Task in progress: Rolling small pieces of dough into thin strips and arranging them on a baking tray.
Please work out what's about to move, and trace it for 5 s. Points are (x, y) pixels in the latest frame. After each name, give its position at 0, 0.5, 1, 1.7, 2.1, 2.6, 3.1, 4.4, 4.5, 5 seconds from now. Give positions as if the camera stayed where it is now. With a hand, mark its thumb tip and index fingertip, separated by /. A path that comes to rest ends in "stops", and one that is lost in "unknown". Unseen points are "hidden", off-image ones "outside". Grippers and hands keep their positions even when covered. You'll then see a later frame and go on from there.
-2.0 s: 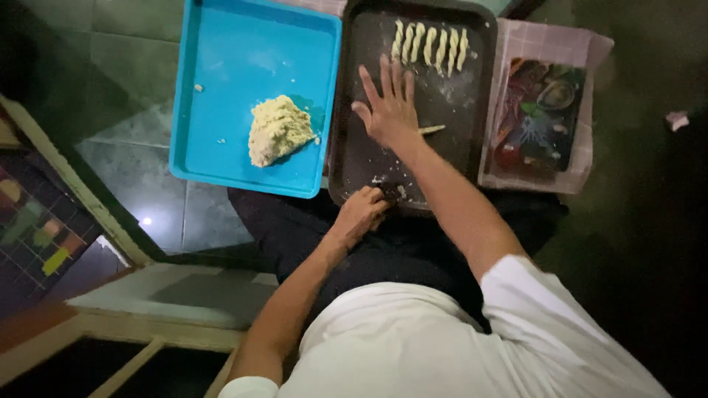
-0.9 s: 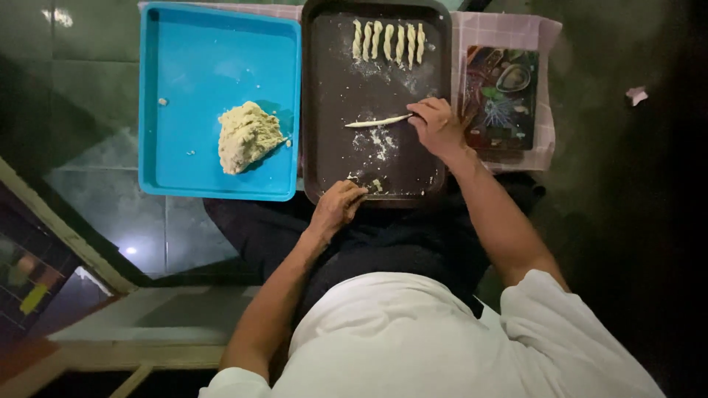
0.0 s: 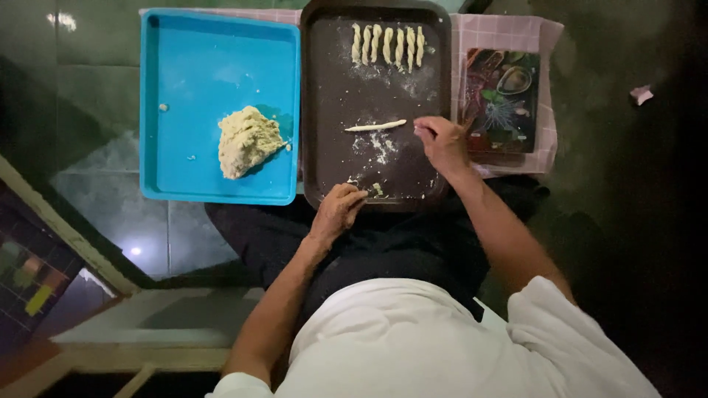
left hand: (366, 204)/(367, 195) (350, 184)/(349, 178) (268, 149)/(267, 145) (349, 136)/(349, 134) (348, 131)/(344, 131) (231, 145)/(232, 159) (318, 149)/(308, 128) (378, 163)/(364, 124) (374, 157)/(360, 119) (357, 171)/(365, 134)
right hand: (416, 130)/(412, 126) (351, 180)/(354, 169) (344, 161)/(343, 156) (358, 138)/(355, 129) (360, 133)/(354, 130) (400, 86)/(395, 78) (392, 85)/(399, 64) (375, 107)/(393, 75) (380, 96)/(400, 64) (373, 150)/(384, 120)

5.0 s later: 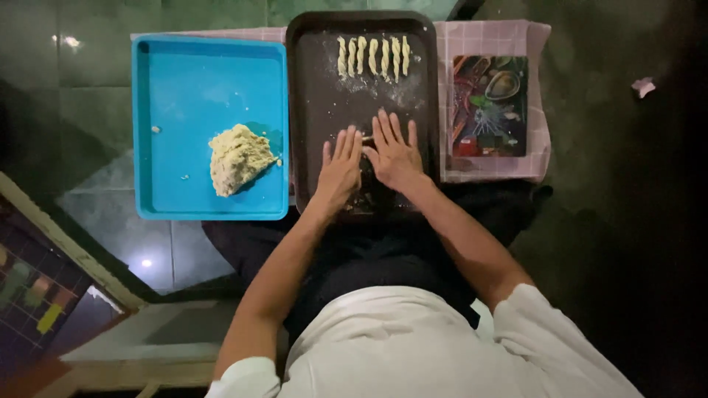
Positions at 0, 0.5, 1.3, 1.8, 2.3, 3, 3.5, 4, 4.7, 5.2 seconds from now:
thin strip of dough: (368, 138) (368, 132) (372, 138) (371, 146) (372, 138) (371, 134) (374, 144) (373, 151) (374, 156) (367, 152)
left hand: (350, 172)/(357, 134) (358, 153)/(358, 124) (370, 159)/(362, 130) (359, 189)/(350, 159) (364, 158)/(361, 131) (368, 149)/(363, 119) (372, 169)/(368, 140) (355, 191)/(356, 164) (321, 160)/(316, 139) (330, 148)/(328, 137)
right hand: (365, 152)/(376, 120) (363, 146)/(376, 115) (369, 155)/(381, 122) (373, 187)/(387, 151) (368, 164)/(381, 128) (366, 148)/(378, 111) (368, 167)/(380, 133) (380, 187)/(389, 152) (386, 157)/(388, 136) (375, 157)/(374, 150)

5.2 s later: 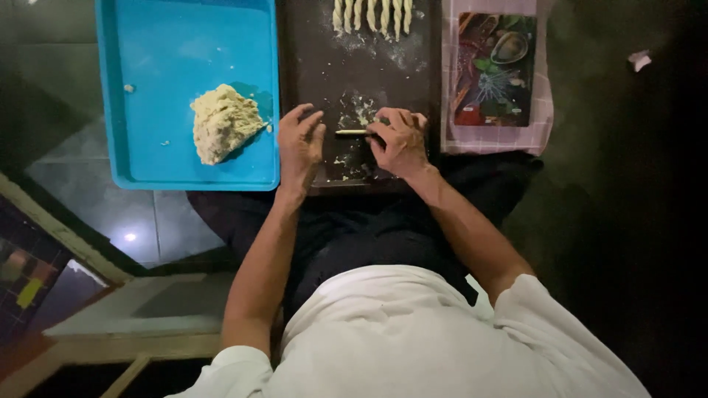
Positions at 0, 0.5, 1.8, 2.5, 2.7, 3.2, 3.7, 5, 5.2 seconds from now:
left hand: (324, 127)/(323, 116) (361, 135)/(363, 125) (365, 149)/(364, 138) (357, 129)/(357, 119) (344, 129)/(347, 117) (349, 127)/(351, 112) (356, 150)/(348, 141) (352, 141)/(347, 131) (349, 139)/(345, 132)
right hand: (371, 137)/(370, 130) (372, 120)/(369, 116) (373, 127)/(376, 113) (383, 124)/(380, 110) (387, 114)/(382, 105) (369, 120)/(364, 110) (373, 123)/(369, 116) (368, 126)/(365, 124) (364, 131)/(364, 126)

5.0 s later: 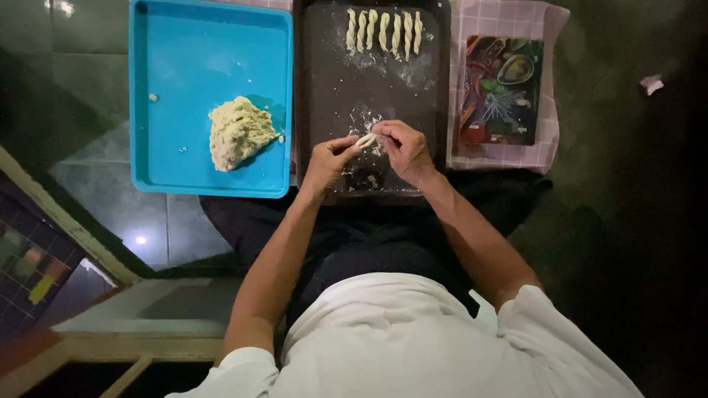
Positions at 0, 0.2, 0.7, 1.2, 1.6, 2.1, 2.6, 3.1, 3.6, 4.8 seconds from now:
thin strip of dough: (366, 140) (363, 143) (360, 146) (359, 150) (362, 153) (361, 152) stops
left hand: (361, 151)/(356, 141) (358, 149)/(354, 142) (355, 151)/(350, 144) (353, 154)/(351, 148) (354, 159)/(356, 151) (356, 161)/(354, 148) (355, 159)/(352, 152) (352, 155)/(351, 150) (349, 153)/(350, 152) (343, 154)/(344, 152)
right hand: (376, 137)/(374, 135) (373, 142)/(373, 137) (373, 147)/(370, 142) stops

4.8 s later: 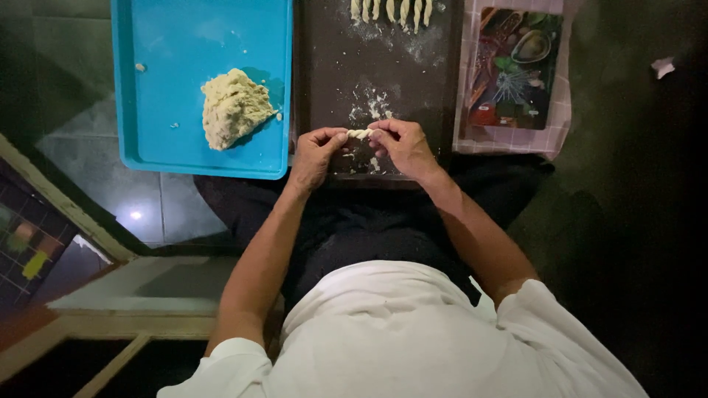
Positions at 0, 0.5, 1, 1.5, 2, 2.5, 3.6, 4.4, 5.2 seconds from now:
thin strip of dough: (358, 134) (358, 131) (360, 120) (359, 111) (359, 75) (345, 4) (349, 5) (344, 5) outside
left hand: (345, 137)/(346, 135) (342, 141)/(344, 132) (341, 128)/(345, 122) (347, 122)/(345, 118) (348, 89)/(345, 88) (338, 32)/(335, 31) (345, 32)/outside (337, 35)/outside (332, 24)/outside
right hand: (375, 133)/(370, 130) (373, 126)/(375, 128) (376, 117)/(375, 115) (380, 97)/(376, 105) (374, 49)/(377, 57) outside outside outside outside

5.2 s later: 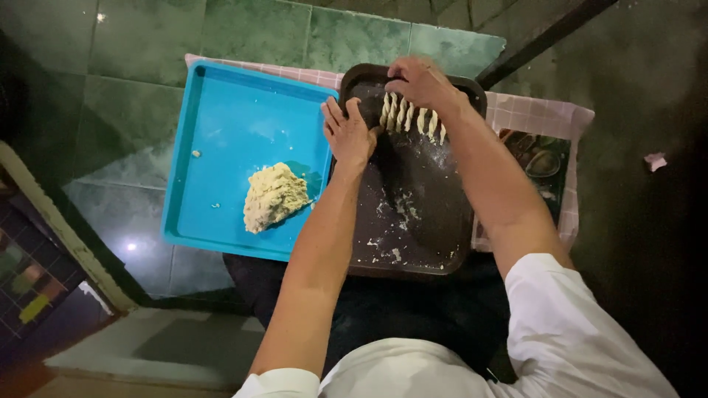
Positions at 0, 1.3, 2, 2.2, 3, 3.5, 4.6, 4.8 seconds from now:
left hand: (367, 125)/(352, 102) (365, 132)/(375, 97) (378, 143)/(378, 102) (368, 140)/(378, 102) (357, 122)/(375, 93) (359, 122)/(378, 95) (387, 212)/(393, 204) (394, 219)/(399, 217)
right hand: (391, 88)/(393, 78) (378, 91)/(401, 48) (390, 145)/(387, 134) (391, 153)/(382, 133) (388, 154)/(381, 134) (385, 149)/(382, 136) (397, 211)/(395, 213) (398, 214)/(398, 230)

